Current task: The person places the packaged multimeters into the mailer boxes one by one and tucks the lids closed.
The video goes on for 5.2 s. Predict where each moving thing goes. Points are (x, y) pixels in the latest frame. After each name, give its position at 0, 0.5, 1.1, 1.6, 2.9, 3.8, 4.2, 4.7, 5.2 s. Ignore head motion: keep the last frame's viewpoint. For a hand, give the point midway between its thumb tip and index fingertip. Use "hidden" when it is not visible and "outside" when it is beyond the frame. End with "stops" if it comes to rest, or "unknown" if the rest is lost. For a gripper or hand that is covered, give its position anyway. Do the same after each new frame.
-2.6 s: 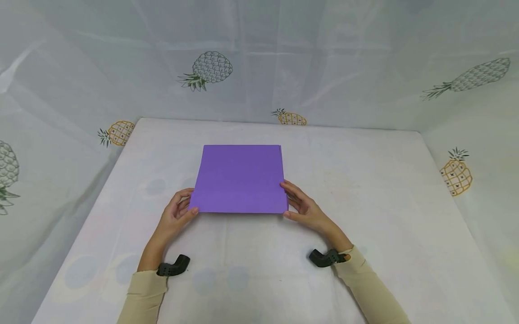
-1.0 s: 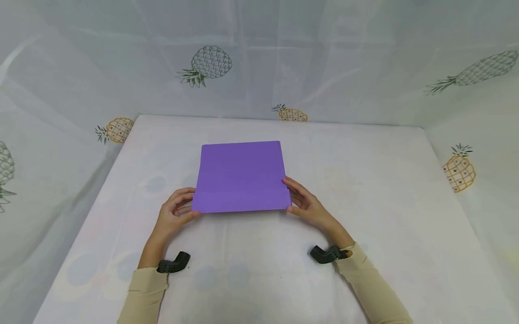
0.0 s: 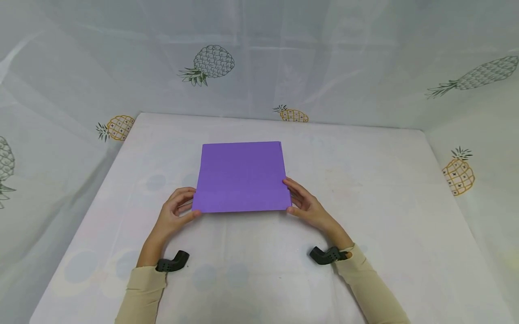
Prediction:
right hand: (287, 197) (287, 198) (286, 200) (285, 200) (290, 205) (290, 208) (291, 208) (291, 211) (290, 200)

